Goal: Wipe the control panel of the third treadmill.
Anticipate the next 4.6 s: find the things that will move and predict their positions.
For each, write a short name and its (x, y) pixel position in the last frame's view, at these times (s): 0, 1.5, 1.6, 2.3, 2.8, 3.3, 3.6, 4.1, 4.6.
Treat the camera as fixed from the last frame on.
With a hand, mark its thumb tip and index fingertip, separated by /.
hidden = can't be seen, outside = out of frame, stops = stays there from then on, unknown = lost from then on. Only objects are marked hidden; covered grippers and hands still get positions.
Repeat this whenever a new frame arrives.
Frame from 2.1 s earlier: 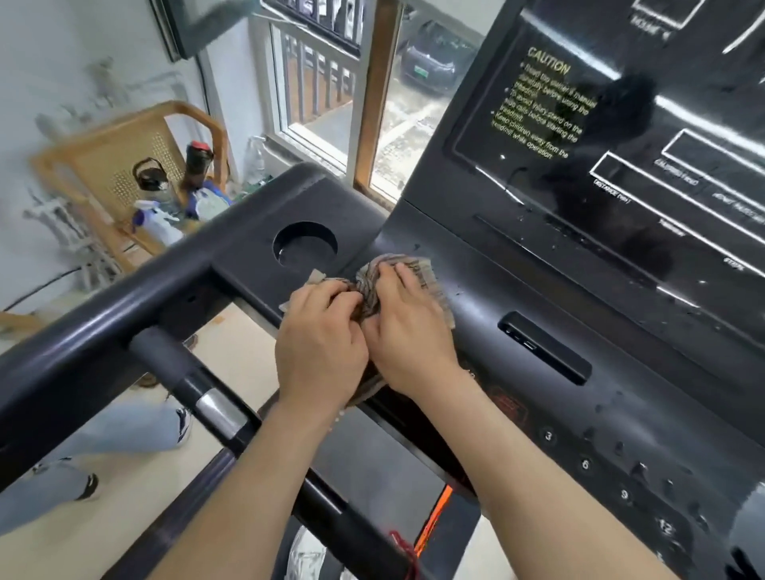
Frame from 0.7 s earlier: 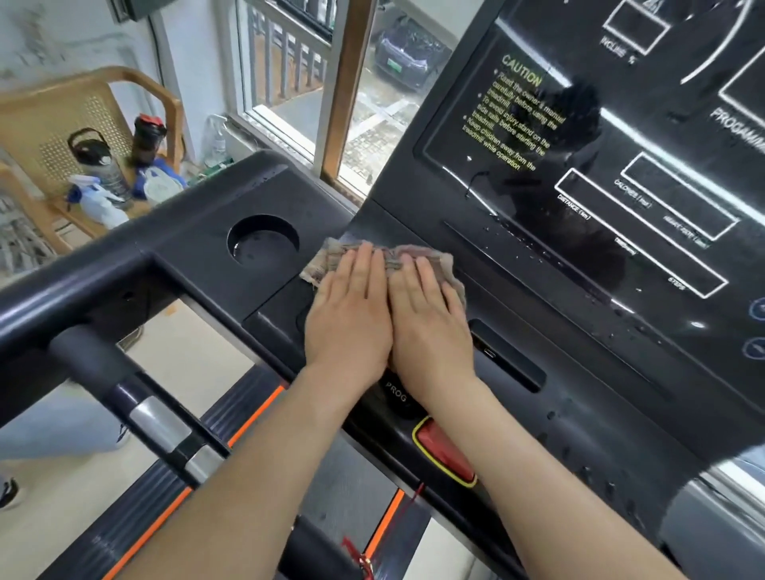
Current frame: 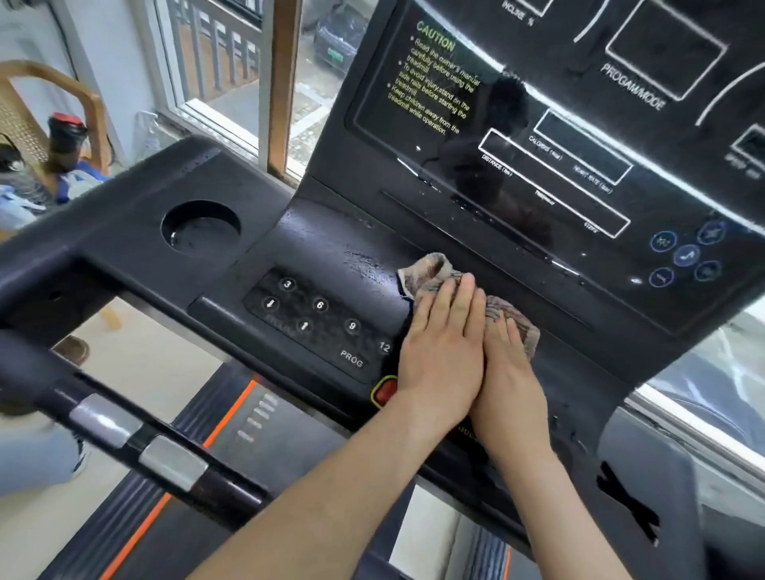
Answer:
striped grey-brown cleaning cloth: (466, 309) (559, 469) (556, 438) (549, 448) (393, 381) (299, 347) (297, 341) (290, 338) (288, 378)
left hand: (468, 325)/(470, 273) (563, 508)/(537, 440) (562, 469)/(538, 406) (544, 431)/(552, 399) (256, 284)/(257, 259) (215, 260)/(239, 256) (210, 264)/(238, 258) stops
right hand: (474, 360)/(479, 313) (584, 528)/(555, 484) (580, 463)/(559, 424) (571, 438)/(553, 415) (389, 409)/(363, 367) (284, 312)/(291, 291) (288, 336)/(261, 320) (298, 278)/(274, 256) (272, 341)/(274, 303)

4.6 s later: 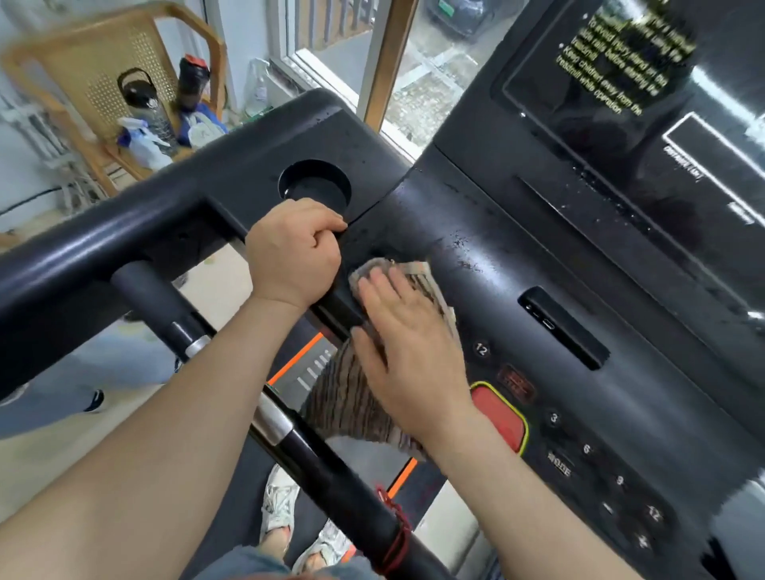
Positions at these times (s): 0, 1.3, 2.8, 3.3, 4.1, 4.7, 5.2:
striped grey-brown cleaning cloth: (377, 359) (551, 448) (617, 523) (553, 419) (658, 419) (529, 266) (528, 200)
left hand: (319, 227)/(348, 226) (550, 495)/(559, 451) (614, 543)/(603, 526) (550, 420)/(544, 407) (662, 392)/(681, 368) (548, 221)/(544, 216) (529, 163)/(536, 141)
right hand: (368, 318)/(373, 278) (561, 439)/(549, 387) (626, 482)/(612, 420) (561, 347)/(522, 300) (723, 355)/(711, 339) (574, 223)/(572, 221) (555, 195)/(548, 181)

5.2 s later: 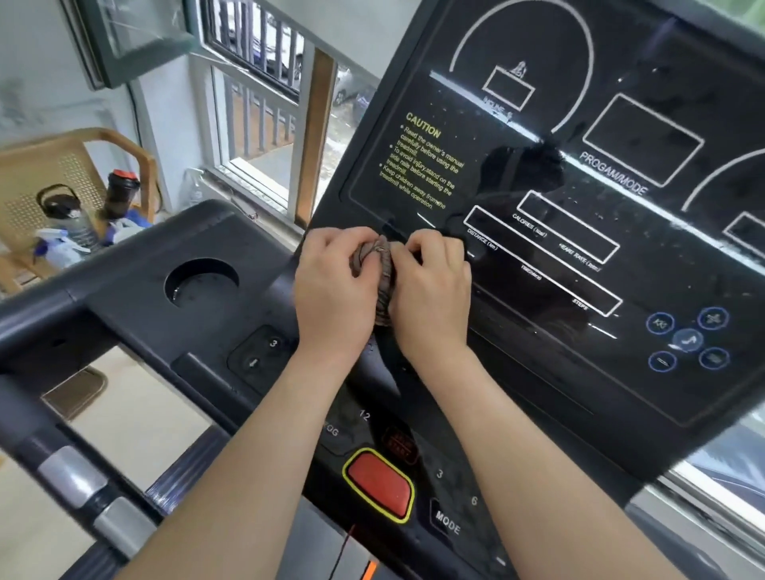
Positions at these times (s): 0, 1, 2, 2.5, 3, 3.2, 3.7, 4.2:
striped grey-brown cleaning cloth: (380, 277) (507, 336) (409, 95) (452, 276) (661, 331) (704, 289) outside (531, 169)
left hand: (368, 250)/(372, 233) (485, 336)/(493, 311) (417, 140)/(402, 78) (466, 317)/(446, 269) (632, 390)/(645, 320) (689, 352)/(703, 294) (735, 270)/outside (492, 223)/(503, 170)
right hand: (404, 271)/(397, 261) (533, 365)/(541, 333) (433, 147)/(427, 98) (490, 329)/(475, 285) (719, 360)/(683, 317) (714, 360)/(728, 310) outside (525, 239)/(532, 183)

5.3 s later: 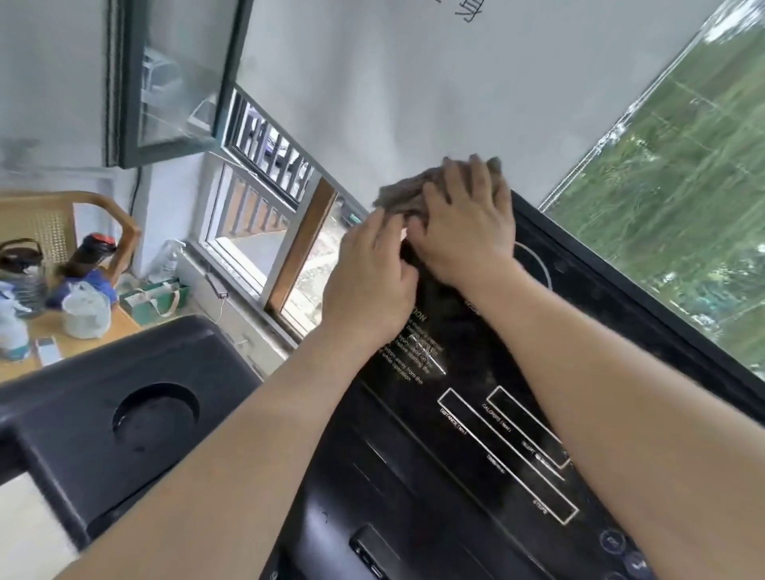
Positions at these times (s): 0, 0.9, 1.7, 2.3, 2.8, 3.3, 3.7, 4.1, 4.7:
striped grey-brown cleaning cloth: (430, 191) (502, 243) (581, 295) outside outside (707, 449) (501, 287) (447, 274) (286, 387)
left hand: (400, 262)/(395, 214) (532, 185)/(523, 201) (654, 273)/(600, 283) outside outside outside (567, 247)/(551, 217) (482, 201)/(470, 175) (319, 311)/(307, 348)
right hand: (411, 218)/(428, 183) (603, 273)/(590, 250) outside/(761, 358) outside outside outside (579, 175)/(556, 188) (479, 183)/(493, 163) (324, 372)/(333, 315)

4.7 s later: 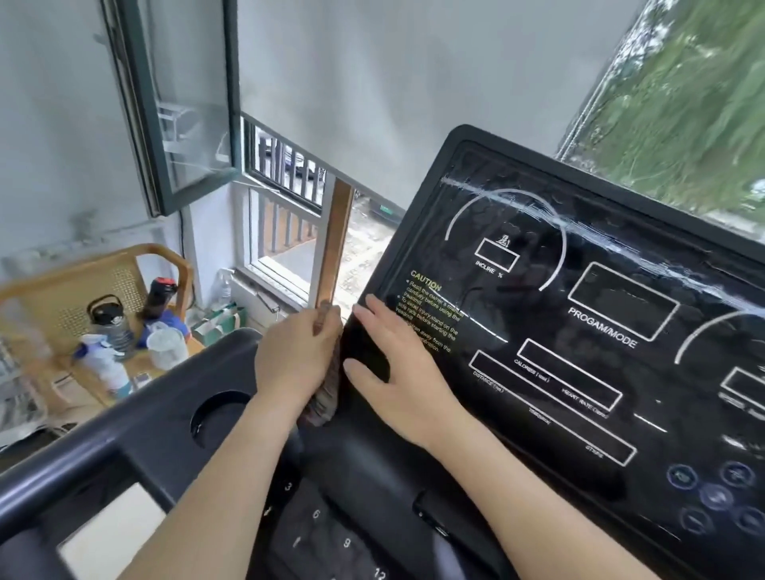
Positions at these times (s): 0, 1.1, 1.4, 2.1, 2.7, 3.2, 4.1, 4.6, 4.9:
striped grey-brown cleaning cloth: (323, 377) (469, 197) (442, 222) (473, 133) (543, 178) (457, 148) (366, 302) (334, 355) (359, 310)
left hand: (337, 303)/(335, 339) (396, 309)/(380, 278) (406, 302)/(390, 249) (404, 257)/(401, 235) (373, 264)/(378, 287) (370, 266)/(380, 287) (289, 351)/(307, 343) (309, 344)/(326, 353) (321, 345)/(333, 369)
right hand: (349, 356)/(348, 303) (474, 225)/(495, 172) (451, 250)/(455, 202) (474, 167)/(482, 103) (528, 173)/(564, 166) (426, 181)/(441, 177) (359, 336)/(375, 310) (335, 375)/(342, 346) unknown

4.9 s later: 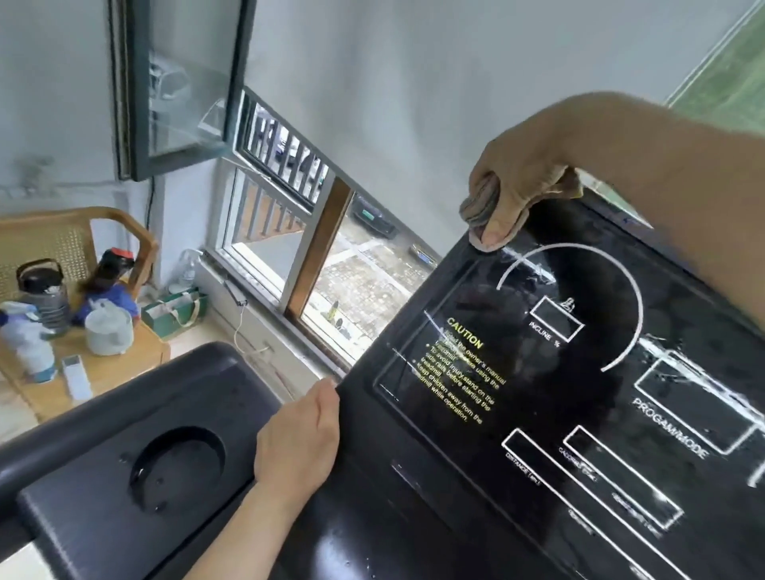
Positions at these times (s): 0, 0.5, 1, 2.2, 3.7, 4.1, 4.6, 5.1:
striped grey-brown cleaning cloth: (379, 352) (449, 266) (417, 234) (683, 269) outside outside outside outside
left hand: (320, 383)/(329, 413) (381, 300)/(389, 339) (440, 252)/(440, 289) (434, 255)/(436, 297) outside outside outside outside

